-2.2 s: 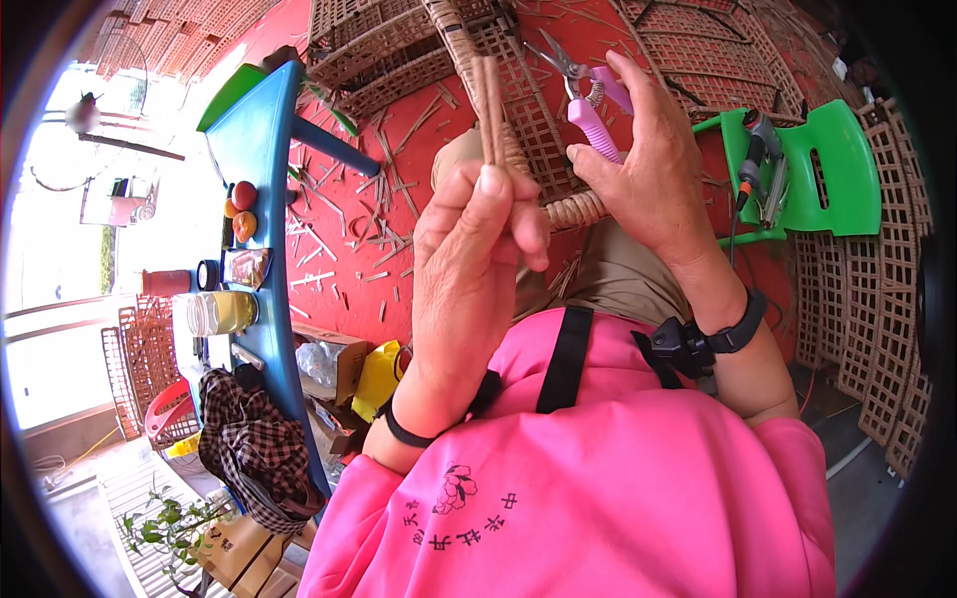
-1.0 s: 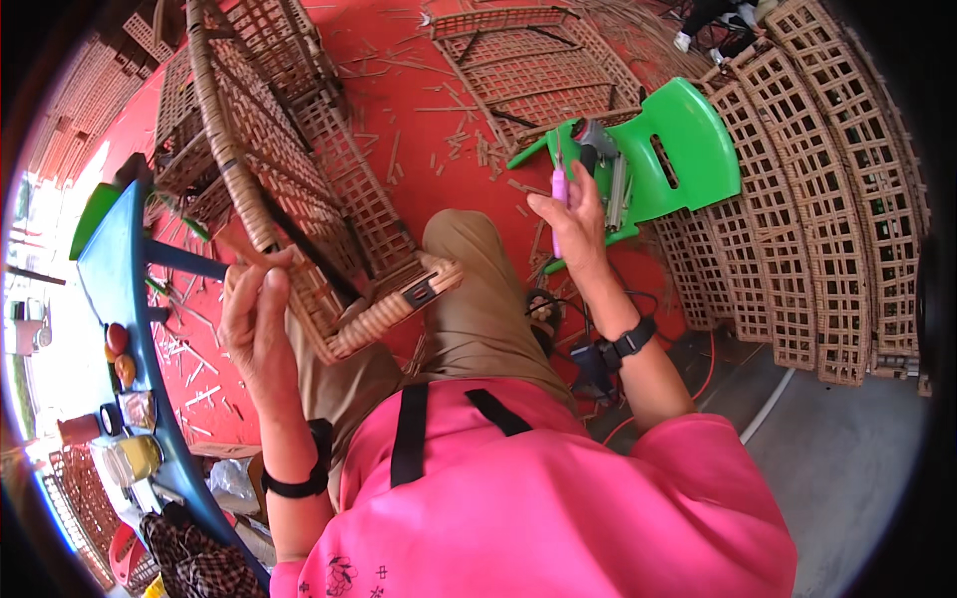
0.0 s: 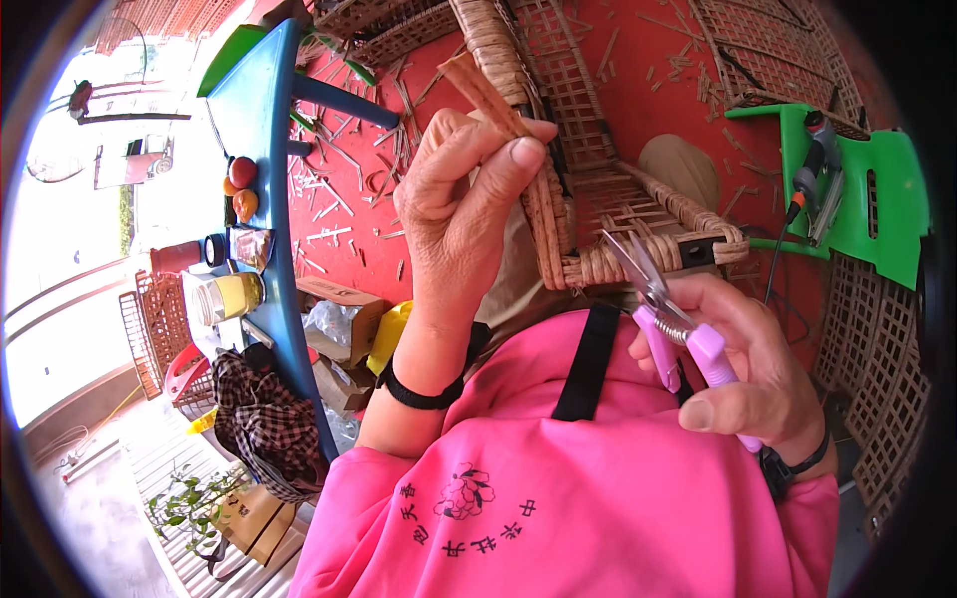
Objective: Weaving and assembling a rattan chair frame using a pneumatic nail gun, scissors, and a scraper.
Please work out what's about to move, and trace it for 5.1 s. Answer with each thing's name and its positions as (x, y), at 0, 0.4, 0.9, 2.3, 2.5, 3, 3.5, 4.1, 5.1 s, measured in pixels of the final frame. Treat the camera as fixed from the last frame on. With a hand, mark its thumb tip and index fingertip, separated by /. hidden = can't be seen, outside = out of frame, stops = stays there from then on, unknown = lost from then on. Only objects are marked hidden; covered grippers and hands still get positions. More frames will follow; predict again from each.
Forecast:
woven rattan chair frame: (553, 135) (537, 99) (520, 70) (531, 49) (523, 59) (506, 73) (502, 84) (527, 116) (527, 102)
pink-handled scissors: (673, 321) (602, 343) (576, 343) (846, 257) (844, 252) (850, 229) (852, 217) stops
long metal scraper: hidden hidden hidden hidden hidden hidden hidden (819, 254) (756, 317)
brown rattan strip: (516, 142) (529, 132) (537, 132) hidden hidden hidden hidden hidden hidden
left hand: (533, 150)/(538, 127) (546, 138)/(548, 117) (547, 147)/(538, 131) (407, 127)/(375, 93) (443, 196)/(434, 166) (394, 261)/(416, 232) (411, 289)/(410, 254) (445, 210)/(455, 188) (569, 298)/(550, 264)
right hand: (682, 411)/(650, 299) (619, 390)/(624, 315) (601, 386)/(626, 309) (821, 254)/(824, 231) (829, 248)/(851, 262) (838, 226)/(854, 229) (831, 220)/(834, 215) (820, 245)/(823, 249) (866, 377)/(864, 326)

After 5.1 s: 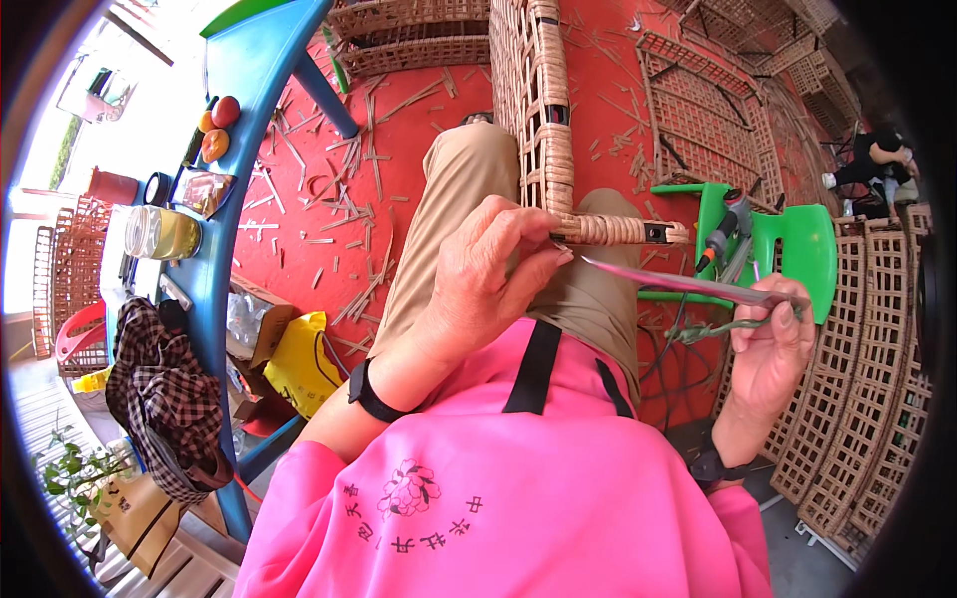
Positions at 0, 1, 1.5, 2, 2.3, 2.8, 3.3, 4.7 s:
long metal scraper: (695, 287) (696, 195) (700, 197) (679, 216) (623, 310) (577, 325) (566, 320) (596, 309)
left hand: (556, 261)/(555, 224) (546, 267)/(552, 250) (554, 269)/(555, 247) (550, 263)/(550, 245) (550, 265)/(549, 246) (557, 268)/(554, 248) (552, 271)/(552, 253) (554, 228)/(549, 241)
right hand: (788, 307)/(778, 285) (777, 166)/(761, 160) (788, 172)/(770, 158) (753, 216)/(747, 202) (644, 365)/(658, 372) (563, 368)/(562, 358) (550, 354)/(548, 346) (575, 343)/(584, 337)

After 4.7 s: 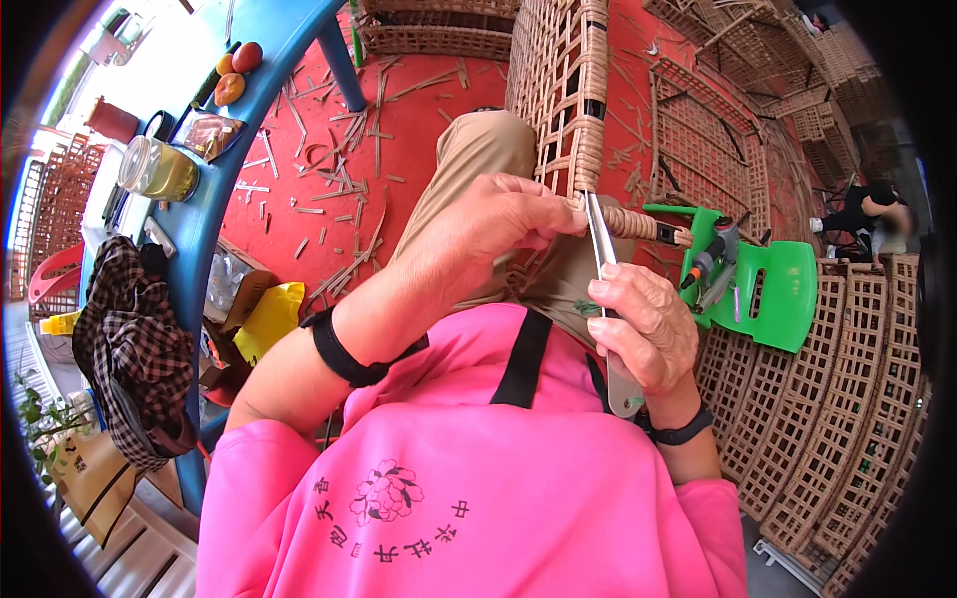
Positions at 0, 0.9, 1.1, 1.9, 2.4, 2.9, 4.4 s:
woven rattan chair frame: (568, 105) (575, 105) (576, 108) (572, 109) (575, 110) (571, 107) (609, 88)
long metal scraper: (610, 296) (618, 303) (604, 296) (698, 311) (729, 330) (738, 332) (724, 332)
left hand: (577, 216)/(569, 228) (569, 226)/(561, 208) (567, 240)/(565, 211) (601, 217)/(577, 172) (596, 188)/(568, 153) (563, 229)/(552, 174) (540, 204)/(539, 185)
right hand: (584, 328)/(599, 320) (600, 319)/(613, 320) (582, 321)/(595, 322) (712, 379)/(715, 328) (752, 388)/(757, 334) (757, 377)/(761, 335) (720, 328)/(729, 316)

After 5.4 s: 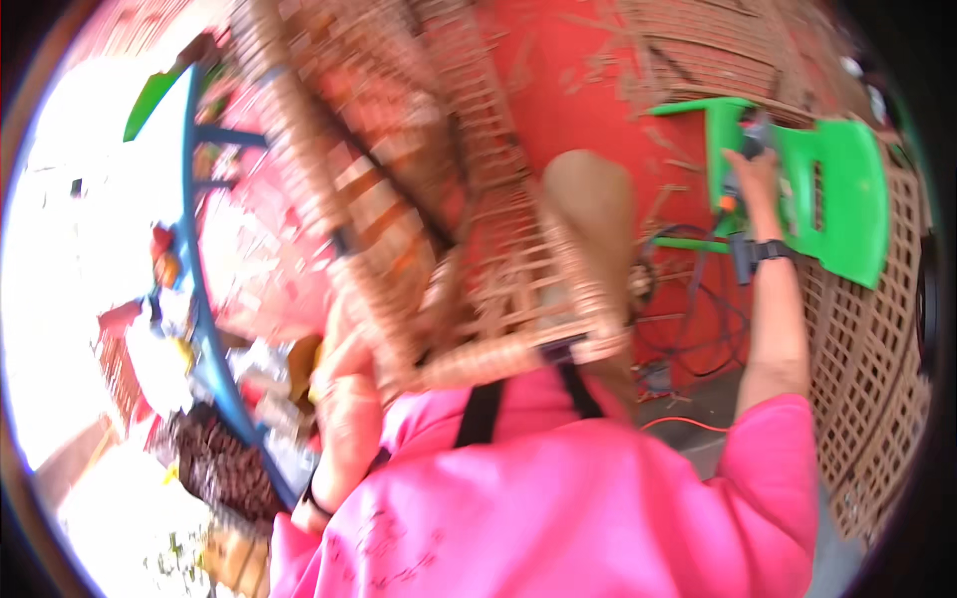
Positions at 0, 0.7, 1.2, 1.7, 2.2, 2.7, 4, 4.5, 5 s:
woven rattan chair frame: (404, 187) (393, 216) (372, 192) (364, 192) (366, 182) (373, 183) (370, 176) (368, 179) (366, 183)
gray pneumatic nail gun: (752, 161) (841, 389) (280, 585) (236, 544) (215, 525) (224, 533) (259, 566) (256, 555) (246, 545)
left hand: (391, 382)/(397, 330) (475, 373)/(450, 312) (482, 370)/(464, 315) (482, 378)/(459, 320) (487, 378)/(467, 317) (498, 371)/(493, 308) (503, 356)/(494, 290) (500, 363)/(492, 297) (499, 367)/(480, 305)
right hand: (731, 153)/(759, 154) (854, 370)/(862, 306) outside/(625, 525) outside/(577, 533) outside/(504, 576) (412, 586)/(475, 577) outside/(530, 576) outside/(555, 555) outside/(540, 562)

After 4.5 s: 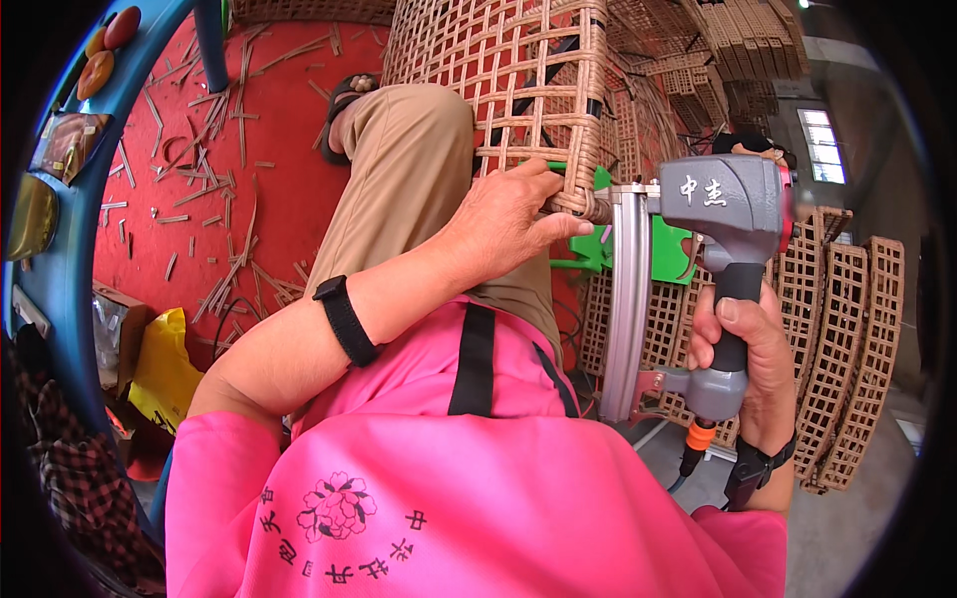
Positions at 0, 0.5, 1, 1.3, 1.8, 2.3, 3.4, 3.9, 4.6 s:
woven rattan chair frame: (520, 90) (518, 91) (519, 90) (518, 94) (517, 83) (519, 81) (596, 85) (590, 19) (564, 113)
gray pneumatic nail gun: (710, 254) (711, 249) (714, 232) (697, 255) (704, 272) (706, 277) (633, 271) (600, 224) (593, 211)
left hand: (584, 231)/(554, 200) (587, 231)/(543, 205) (589, 233)/(549, 205) (587, 229)/(556, 203) (584, 218)/(554, 192) (583, 222)/(540, 192) (568, 232)/(585, 192) (528, 244)/(571, 191) (564, 232)/(526, 135)
right hand: (724, 302)/(704, 275) (730, 297)/(708, 270) (736, 255)/(722, 250) (705, 283)/(704, 277) (703, 274)/(695, 279) (698, 300)/(687, 287) (632, 283)/(626, 264) (581, 236)/(598, 221) (580, 205)/(601, 205)

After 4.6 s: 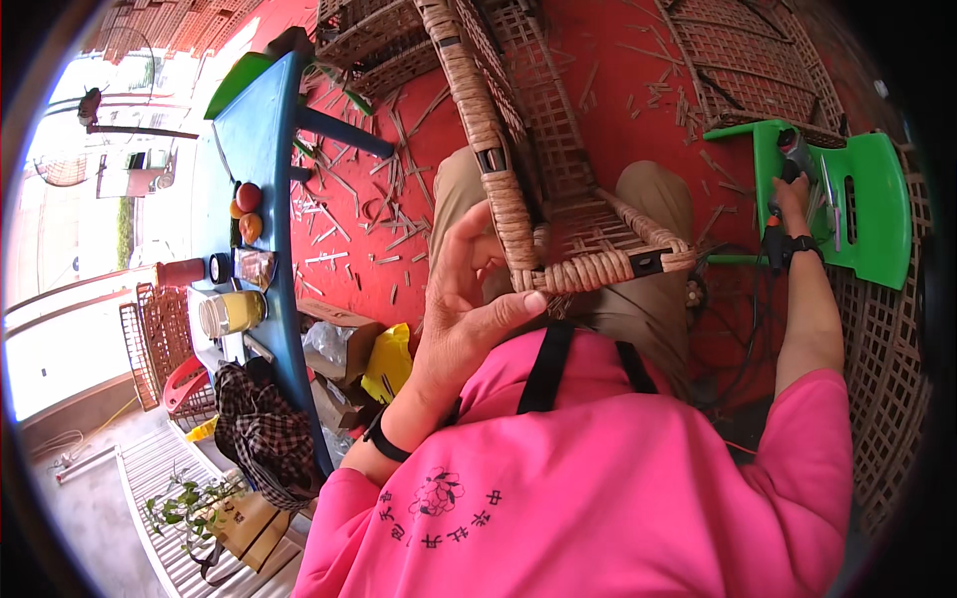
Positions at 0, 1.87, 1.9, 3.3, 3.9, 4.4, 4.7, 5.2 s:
woven rattan chair frame: (523, 149) (489, 131) (488, 132) (531, 98) (519, 83) (501, 139) (550, 187) (499, 190)
long metal scraper: (827, 202) (827, 202) (827, 202) (827, 202) (825, 186) (843, 193) (864, 184) (624, 365)
left hand: (548, 298)/(495, 198) (513, 316)/(523, 269) (514, 317)/(524, 269) (527, 302)/(540, 274) (483, 358)/(485, 303) (503, 364)/(504, 322) (559, 353)/(559, 296) (551, 330)/(541, 278)
right hand: (776, 173)/(801, 167) (783, 202)/(704, 163) (777, 204)/(702, 169) (711, 278)/(682, 233) (824, 213)/(832, 209) (842, 211)/(843, 211) (862, 209)/(857, 192) (696, 420)/(687, 381)

